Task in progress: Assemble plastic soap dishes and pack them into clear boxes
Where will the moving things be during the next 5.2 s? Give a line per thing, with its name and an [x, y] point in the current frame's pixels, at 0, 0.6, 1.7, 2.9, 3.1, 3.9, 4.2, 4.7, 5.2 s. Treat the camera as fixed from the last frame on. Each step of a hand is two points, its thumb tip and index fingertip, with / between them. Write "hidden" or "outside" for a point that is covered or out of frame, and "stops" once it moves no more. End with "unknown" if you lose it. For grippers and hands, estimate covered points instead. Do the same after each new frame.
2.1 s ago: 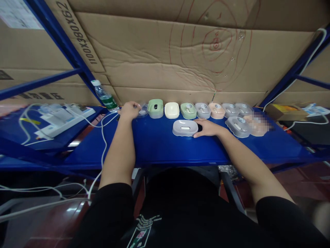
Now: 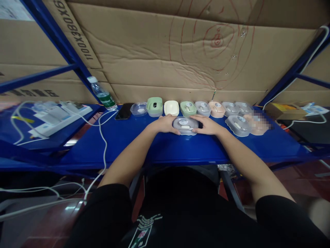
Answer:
grey soap dish with cream base: [185, 127] [185, 127] [214, 128] [223, 125] stops
clear plastic lid with sticker: [185, 124] [185, 123] [214, 125] [222, 123] stops
cream soap dish base: [171, 107] [171, 107] [171, 107] [173, 102] [174, 99] [182, 131] stops
left hand: [180, 135]/[179, 122] [180, 133]/[182, 118] [173, 115]/[171, 110] [170, 114]/[169, 112] [172, 107]/[168, 106] [174, 135]/[168, 133] [167, 114]/[167, 113] [148, 111]/[143, 111] [152, 112]/[151, 108]
right hand: [192, 132]/[187, 117] [193, 133]/[189, 118] [206, 123]/[206, 117] [190, 128]/[187, 115] [190, 125]/[192, 103] [185, 142]/[182, 123] [183, 141]/[182, 122] [184, 131]/[183, 121] [185, 131]/[182, 122]

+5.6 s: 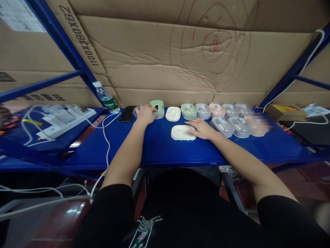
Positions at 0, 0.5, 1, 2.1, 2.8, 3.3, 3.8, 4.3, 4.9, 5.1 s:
green slotted soap dish insert: [157, 107] [162, 90] [185, 117] [184, 129] [182, 130] stops
clear plastic lid with sticker: [137, 112] [137, 112] [137, 112] [137, 112] [137, 112] [137, 112] [146, 106] [145, 100] [181, 114] [182, 119]
left hand: [158, 114]/[157, 112] [160, 98]/[157, 102] [175, 117]/[178, 120] [173, 138]/[177, 129] [171, 139]/[174, 129] [150, 117]/[146, 114] [145, 109]/[144, 111] [145, 105]/[145, 104] [178, 110]/[177, 108] [181, 115]/[180, 108]
right hand: [186, 132]/[184, 124] [186, 131]/[187, 110] [190, 130]/[196, 103] [191, 142]/[188, 120] [190, 143]/[186, 123] [188, 143]/[185, 123] [187, 142]/[184, 122] [187, 139]/[184, 120] [188, 130]/[190, 108] [189, 130]/[190, 111]

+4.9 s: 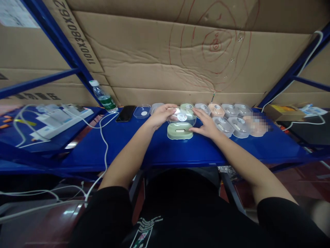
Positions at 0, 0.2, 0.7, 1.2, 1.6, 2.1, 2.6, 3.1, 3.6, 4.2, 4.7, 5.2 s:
green slotted soap dish insert: [180, 131] [180, 131] [180, 131] [183, 130] [186, 131] [204, 129] stops
clear plastic lid with sticker: [182, 115] [182, 120] [181, 126] [183, 127] [186, 128] [203, 126] stops
cream soap dish base: [173, 113] [173, 113] [173, 113] [173, 113] [173, 113] [173, 113] [173, 113] [173, 116] [176, 111] [176, 128] [172, 129] [173, 130]
left hand: [177, 110]/[176, 108] [180, 115]/[179, 108] [178, 138]/[175, 125] [178, 140]/[180, 124] [182, 138]/[185, 116] [177, 127]/[175, 118] [177, 127]/[176, 120] [172, 129]/[175, 121] [175, 128]/[174, 103] [176, 138]/[174, 126] [172, 121]/[170, 113] [163, 111]/[161, 111]
right hand: [188, 130]/[190, 108] [189, 131]/[190, 111] [188, 134]/[184, 121] [187, 137]/[185, 122] [185, 140]/[181, 129] [193, 127]/[201, 123] [186, 131]/[190, 114] [175, 130]/[176, 124] [185, 108]/[186, 114] [177, 136]/[178, 128] [175, 128]/[175, 122] [178, 123]/[175, 114]

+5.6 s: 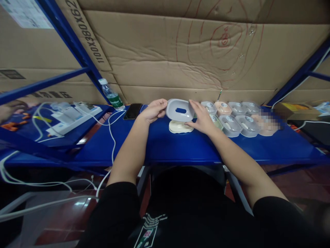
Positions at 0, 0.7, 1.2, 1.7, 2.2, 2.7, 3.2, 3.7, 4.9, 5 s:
grey slotted soap dish insert: [180, 110] [181, 120] [180, 124] [179, 124] [175, 127] [175, 127] [175, 127] [175, 128] [190, 127] [191, 127]
clear plastic lid with sticker: [144, 109] [144, 109] [144, 109] [144, 109] [155, 108] [178, 112] [176, 116] [175, 124] [190, 124] [191, 123]
left hand: [170, 102]/[166, 106] [173, 130]/[177, 116] [173, 132]/[176, 124] [168, 118]/[166, 107] [156, 114]/[156, 114] [172, 106]/[171, 107] [172, 113]/[173, 107] [168, 132]/[170, 120] [181, 132]/[181, 122] [184, 132]/[183, 121]
right hand: [185, 123]/[187, 99] [189, 129]/[184, 111] [189, 130]/[184, 116] [186, 131]/[183, 116] [180, 133]/[178, 114] [186, 122]/[185, 100] [183, 126]/[183, 105] [182, 129]/[180, 114] [187, 122]/[190, 122] [187, 122]/[192, 122]

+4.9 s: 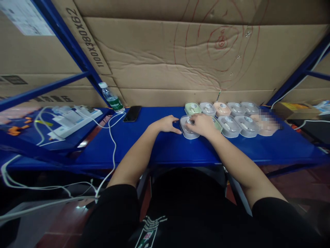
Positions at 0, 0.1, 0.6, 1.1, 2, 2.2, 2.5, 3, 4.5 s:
left hand: [181, 134]/[180, 123] [184, 133]/[182, 122] [178, 121]/[171, 113] [173, 119]/[165, 113] [173, 120]/[167, 114] [173, 120]/[167, 114] [173, 120]/[167, 114] [174, 120]/[167, 114] [187, 135]/[188, 115]
right hand: [187, 123]/[190, 123] [187, 123]/[192, 123] [197, 113]/[203, 104] [201, 115]/[207, 110] [202, 116]/[207, 114] [202, 116]/[207, 114] [202, 116]/[206, 113] [202, 116]/[206, 110] [187, 137]/[181, 119]

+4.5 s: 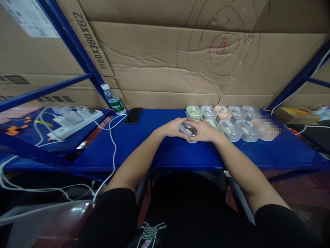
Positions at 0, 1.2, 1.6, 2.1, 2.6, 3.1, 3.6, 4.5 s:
grey slotted soap dish insert: [189, 132] [189, 131] [189, 131] [189, 131] [189, 131] [189, 131] [187, 128] [188, 114]
clear plastic lid with sticker: [188, 128] [196, 113] [183, 103] [154, 112] [149, 113] stops
left hand: [188, 138]/[189, 118] [189, 126]/[188, 116] [181, 115]/[176, 112] [159, 115]/[151, 116] unknown
right hand: [188, 140]/[182, 122] [212, 98]/[197, 108] [206, 102]/[205, 101] [193, 115]/[193, 111] [191, 121]/[190, 115] [188, 130]/[186, 121] [188, 136]/[184, 124] [193, 114]/[194, 116]

